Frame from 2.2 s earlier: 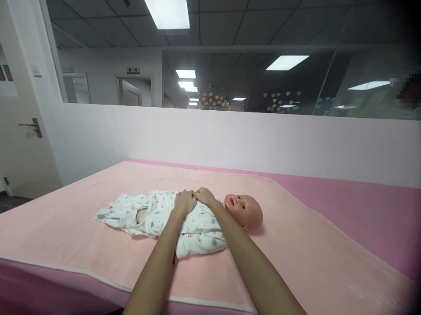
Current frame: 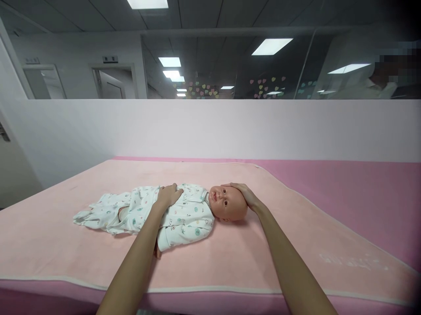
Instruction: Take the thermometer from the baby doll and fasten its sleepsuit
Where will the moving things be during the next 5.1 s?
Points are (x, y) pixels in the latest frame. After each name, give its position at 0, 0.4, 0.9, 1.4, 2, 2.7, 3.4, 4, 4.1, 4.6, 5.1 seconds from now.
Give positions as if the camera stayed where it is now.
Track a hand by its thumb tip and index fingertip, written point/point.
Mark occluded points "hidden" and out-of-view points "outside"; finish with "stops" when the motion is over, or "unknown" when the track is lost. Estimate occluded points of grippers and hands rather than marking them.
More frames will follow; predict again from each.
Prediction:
left hand: (181, 189)/(178, 193) (181, 189)/(178, 192) (180, 189)/(178, 192) (180, 189)/(178, 192) (180, 188)/(180, 186) (196, 190)/(198, 194) (197, 191)/(199, 192) (193, 186)/(195, 190) (194, 189)/(196, 196) (183, 179)/(184, 182) (175, 181)/(176, 189)
right hand: (230, 183)/(222, 185) (231, 180)/(224, 183) (233, 179)/(224, 183) (232, 180)/(231, 172) (231, 182)/(226, 184) (219, 187)/(216, 191) (203, 194)/(203, 197) (205, 183)/(204, 184) (220, 180)/(216, 181) (221, 182)/(217, 185) (216, 186)/(212, 190)

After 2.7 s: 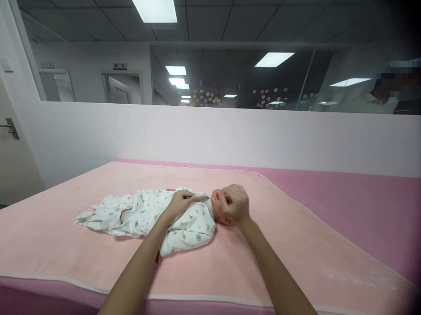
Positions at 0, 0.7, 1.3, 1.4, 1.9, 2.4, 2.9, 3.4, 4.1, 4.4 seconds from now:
thermometer with blue end: hidden hidden (203, 194) (207, 195) (202, 188) (197, 192) (240, 218) (231, 251) (228, 236) (228, 236)
left hand: (199, 196)/(200, 200) (199, 197)/(201, 198) (196, 192)/(197, 196) (197, 195)/(198, 202) (186, 184)/(187, 188) (179, 186)/(179, 194) (199, 193)/(201, 193) (205, 205)/(207, 202) (202, 197)/(204, 197) (204, 201)/(207, 200)
right hand: (221, 194)/(218, 198) (205, 201)/(204, 203) (208, 190)/(206, 191) (223, 187)/(218, 188) (224, 189)/(219, 192) (219, 193)/(215, 197) (260, 225)/(260, 220) (235, 265)/(242, 276) (206, 211)/(201, 203) (207, 207)/(201, 205)

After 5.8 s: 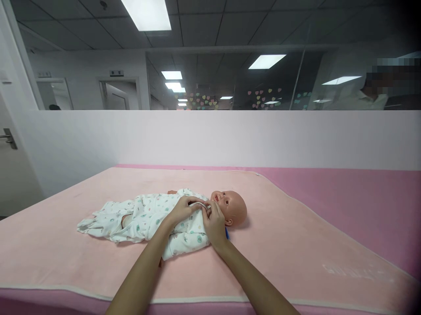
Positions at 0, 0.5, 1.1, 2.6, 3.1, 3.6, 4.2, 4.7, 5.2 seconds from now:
left hand: (201, 205)/(208, 202) (201, 204)/(208, 203) (201, 204)/(208, 199) (202, 205)/(206, 197) (195, 203)/(196, 194) (186, 202)/(188, 201) (188, 204)/(192, 199) (186, 210)/(191, 202) (185, 211)/(189, 200)
right hand: (205, 207)/(203, 206) (205, 208)/(203, 205) (205, 208)/(203, 205) (208, 206)/(203, 203) (206, 207)/(201, 202) (188, 208)/(186, 209) (190, 211)/(189, 210) (190, 207)/(188, 206) (192, 206)/(189, 208)

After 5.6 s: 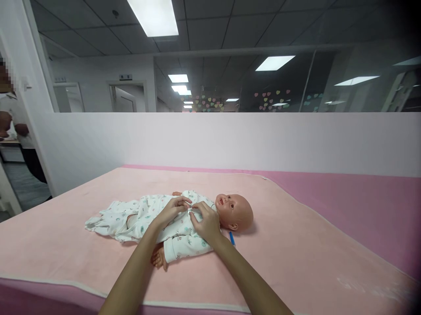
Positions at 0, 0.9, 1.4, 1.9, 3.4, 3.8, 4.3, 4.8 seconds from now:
left hand: (189, 209)/(194, 202) (180, 206)/(181, 207) (173, 212)/(177, 208) (173, 209)/(175, 206) (174, 215)/(176, 203) (174, 215)/(177, 200) stops
right hand: (194, 212)/(192, 209) (194, 210)/(192, 211) (180, 215)/(175, 209) (177, 213)/(174, 212) (179, 211)/(178, 211) stops

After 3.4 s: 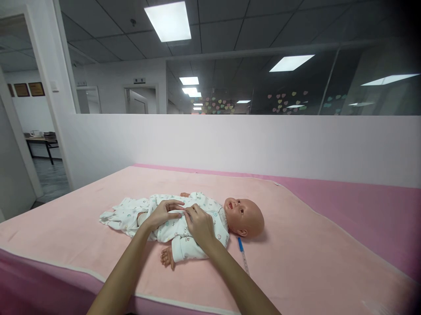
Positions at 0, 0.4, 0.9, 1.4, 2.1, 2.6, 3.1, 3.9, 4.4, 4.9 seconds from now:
left hand: (182, 216)/(185, 205) (182, 216)/(185, 201) (183, 215)/(185, 201) (182, 215)/(183, 199) (181, 210)/(185, 200) (181, 210)/(184, 202) (181, 210)/(183, 196) (182, 216)/(184, 208) (181, 214)/(180, 204) (180, 206)/(178, 201)

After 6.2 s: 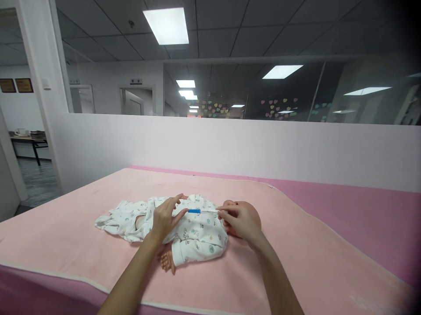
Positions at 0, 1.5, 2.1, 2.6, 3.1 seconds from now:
thermometer with blue end: (205, 211) hidden hidden (245, 231) (251, 268)
left hand: (184, 208)/(182, 196) (180, 205)/(185, 202) (183, 207)/(184, 213) (183, 207)/(183, 215) (184, 208)/(183, 217)
right hand: (220, 211)/(216, 214) (219, 184)/(233, 192) (238, 184)/(246, 200) (253, 228)/(260, 248) (247, 269)/(246, 265)

